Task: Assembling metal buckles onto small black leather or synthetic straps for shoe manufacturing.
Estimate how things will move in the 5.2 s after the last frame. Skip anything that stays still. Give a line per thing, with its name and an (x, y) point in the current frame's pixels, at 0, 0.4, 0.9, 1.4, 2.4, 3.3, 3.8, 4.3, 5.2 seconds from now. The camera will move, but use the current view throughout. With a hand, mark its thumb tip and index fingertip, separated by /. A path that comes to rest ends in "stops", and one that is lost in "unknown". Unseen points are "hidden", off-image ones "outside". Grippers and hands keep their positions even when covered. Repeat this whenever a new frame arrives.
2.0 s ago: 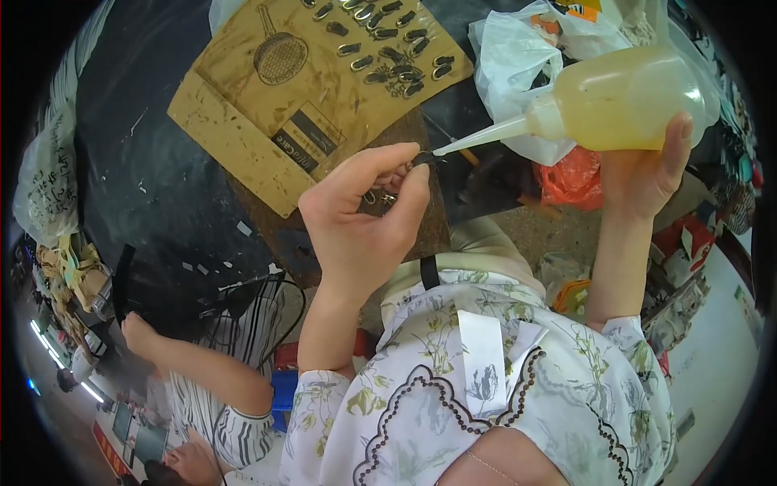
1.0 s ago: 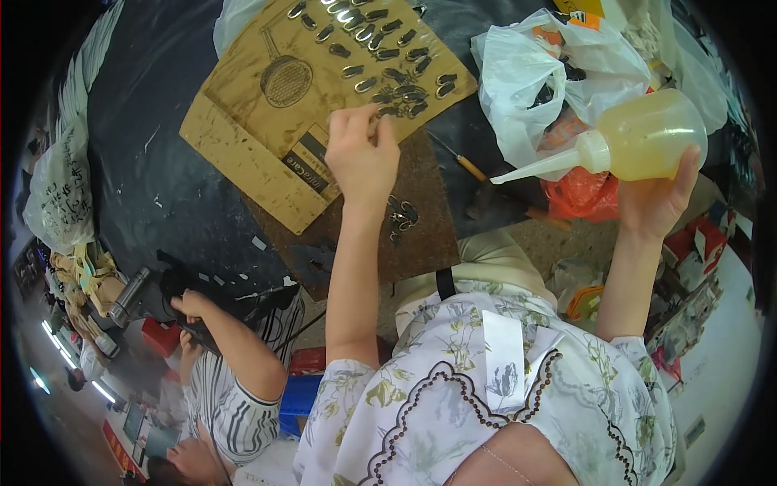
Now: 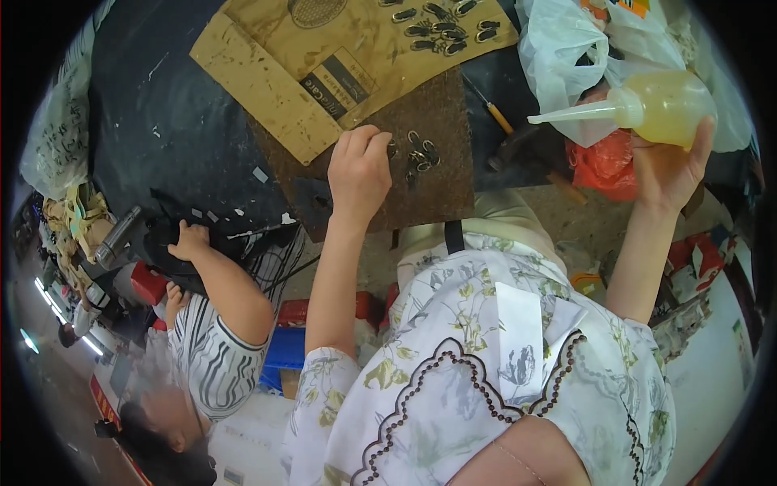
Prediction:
plastic squeeze bottle of yellow glue: (656, 108) (564, 94) (524, 87) (645, 50) (643, 59) (656, 66) (666, 73) (659, 57) (679, 104)
metal buckle with black strap: (391, 149) (407, 93) (379, 110) (394, 148) (411, 154) (413, 146) (431, 153) (427, 146) hidden
left hand: (382, 143)/(385, 131) (402, 98)/(397, 82) (377, 112)/(381, 96) (380, 151)/(379, 138) (398, 158)/(392, 139) (398, 168)/(394, 172) (409, 172)/(419, 175) (409, 166)/(419, 169) outside
right hand: (713, 140)/(688, 92) (617, 75)/(548, 46) (568, 73)/(519, 57) unknown

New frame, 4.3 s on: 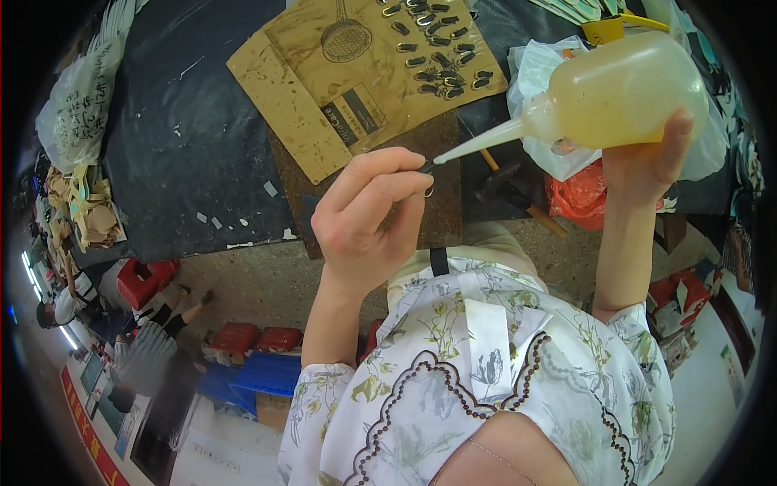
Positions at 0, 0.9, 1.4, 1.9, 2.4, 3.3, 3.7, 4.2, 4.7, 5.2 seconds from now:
plastic squeeze bottle of yellow glue: (616, 94) (641, 134) (631, 126) (596, 104) (627, 99) (631, 112) (634, 111) (635, 111) (629, 115) (649, 141)
metal buckle with black strap: hidden hidden hidden (415, 133) (445, 137) (459, 160) (465, 152) (461, 148) (434, 113) outside
left hand: (412, 181)/(421, 181) outside (402, 157)/(413, 150) (404, 126)/(407, 119) (431, 141)/(433, 125) (448, 159)/(450, 145) (446, 166)/(449, 153) (439, 163)/(446, 159) (417, 119)/(416, 111) outside
right hand: (687, 123)/(648, 62) (688, 145)/(664, 111) (684, 140)/(660, 106) (645, 105)/(608, 73) (684, 115)/(654, 77) (695, 144)/(663, 87) (690, 132)/(660, 82) (698, 138)/(667, 86) (683, 131)/(653, 87) (693, 155)/(667, 117)

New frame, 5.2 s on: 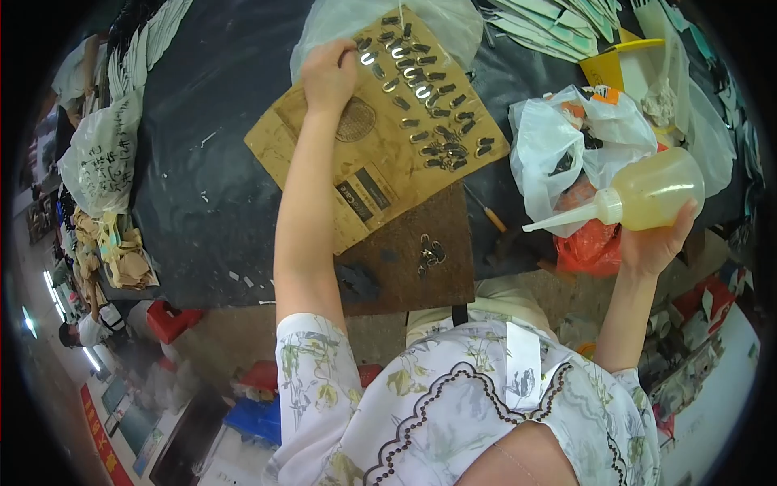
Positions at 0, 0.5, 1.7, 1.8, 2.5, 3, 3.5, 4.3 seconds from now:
plastic squeeze bottle of yellow glue: (649, 191) (633, 185) (613, 164) (622, 161) (617, 170) (630, 169) (625, 173) (634, 185)
metal buckle with black strap: hidden hidden (434, 254) (438, 256) (453, 271) (454, 262) (445, 264) (343, 93)
left hand: (344, 51)/(348, 45) (382, 250)/(380, 244) (421, 257)/(417, 245) (427, 261)/(423, 249) (439, 276)/(435, 265) (436, 275)/(439, 275) (434, 278)/(438, 279) (342, 97)/(337, 95)
right hand: (693, 201)/(667, 160) (684, 191)/(661, 151) (670, 166)/(636, 122) (686, 176)/(653, 125) (685, 187)/(650, 127) (689, 180)/(657, 132) (690, 200)/(660, 134) (681, 197)/(655, 153)

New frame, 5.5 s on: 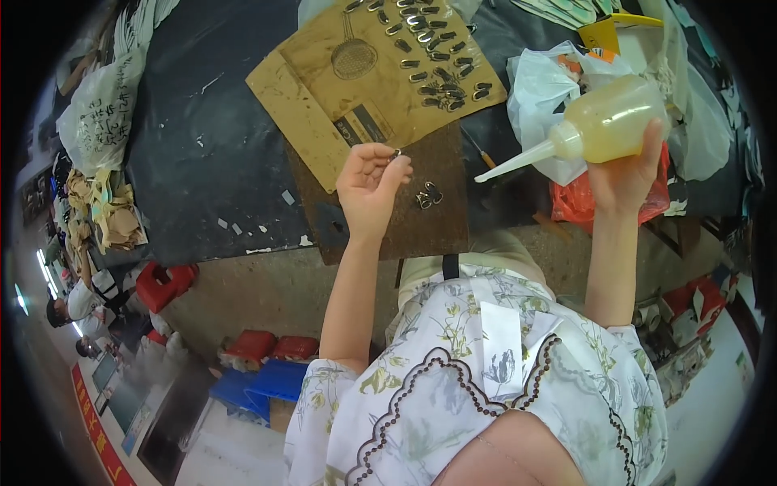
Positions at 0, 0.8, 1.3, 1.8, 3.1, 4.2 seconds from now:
plastic squeeze bottle of yellow glue: (607, 122) (611, 107) (615, 110) (612, 97) (637, 131) (617, 117)
metal buckle with black strap: (397, 153) (441, 176) (443, 175) (442, 169) (347, 17) hidden
left hand: (395, 161)/(389, 157) (428, 180)/(427, 168) (431, 180)/(431, 167) (429, 186)/(432, 181) (347, 29)/(348, 22) (418, 182)/(418, 170)
right hand: (659, 123)/(626, 88) (680, 129)/(646, 78) (674, 131)/(634, 71) (678, 114)/(639, 67) (683, 139)/(653, 102) (671, 122)/(642, 88)

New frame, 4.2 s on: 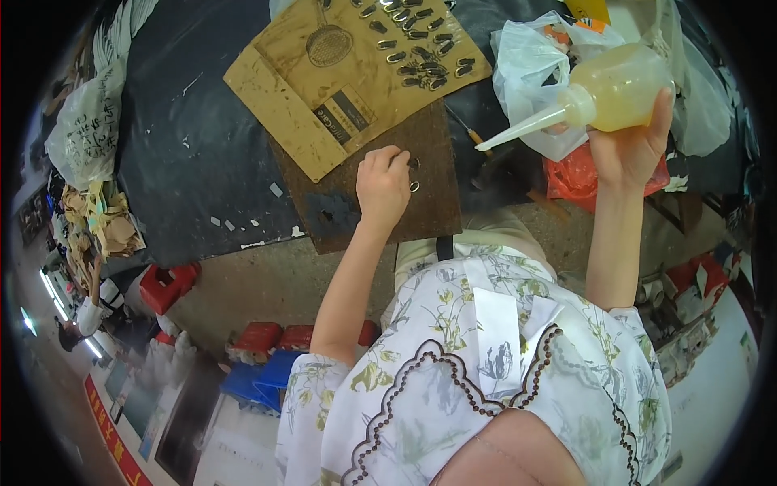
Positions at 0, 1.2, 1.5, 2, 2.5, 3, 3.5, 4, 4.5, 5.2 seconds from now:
plastic squeeze bottle of yellow glue: (611, 90) (443, 138) (462, 127) (466, 115) (481, 102) (604, 66) (592, 58) (613, 64) (609, 54) (606, 52)
metal buckle with black strap: hidden hidden (414, 134) (374, 109) (392, 124) (390, 153) (387, 152) (401, 146) (409, 156) (405, 152)
left hand: (407, 165)/(406, 152) (386, 150)/(387, 149) (402, 151)/(390, 134) (373, 117)/(369, 101) (380, 127)/(373, 117) (373, 154)/(365, 139) (368, 155)/(364, 140) (383, 166)/(383, 164) (386, 172)/(395, 173) (385, 167)/(393, 168)
right hand: (669, 95)/(636, 60) (463, 114)/(434, 120) (488, 102)/(438, 106) (499, 83)/(436, 90) (534, 58)/(459, 55) (688, 95)/(640, 27) (673, 82)/(621, 14) (690, 84)/(644, 24) (690, 83)/(644, 19) (684, 76)/(633, 17)

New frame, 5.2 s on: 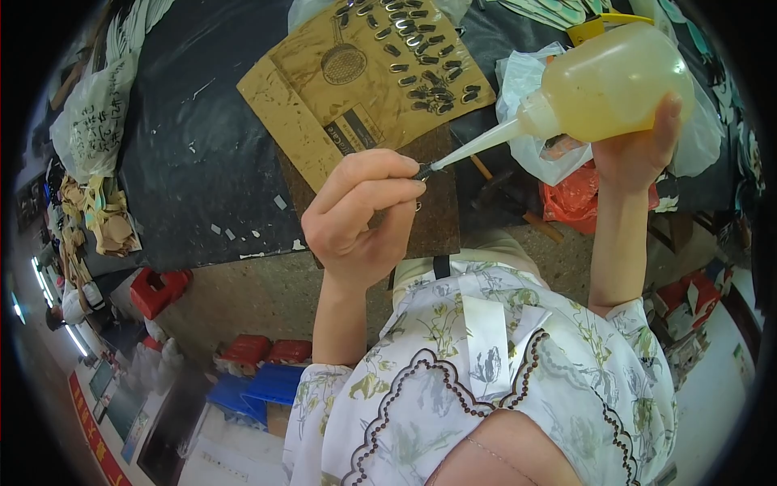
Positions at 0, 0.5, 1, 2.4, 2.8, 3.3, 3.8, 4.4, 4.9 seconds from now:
plastic squeeze bottle of yellow glue: (607, 85) (609, 83) (626, 120) (594, 106) (509, 133) (487, 137) (501, 120) (634, 86) (631, 97)
metal buckle with black strap: (424, 171) (365, 113) (335, 86) hidden hidden hidden hidden hidden hidden
metal buckle with black strap: hidden hidden (378, 170) (388, 145) (431, 143) (430, 122) (443, 121) (423, 145) (429, 159)
right hand: (677, 107)/(634, 52) (676, 100)/(636, 51) (676, 128)/(645, 90) (645, 105)/(608, 74) (557, 105)/(499, 92) (527, 106)/(472, 102) (557, 90)/(484, 79) (706, 117)/(661, 46) (708, 134)/(653, 41)

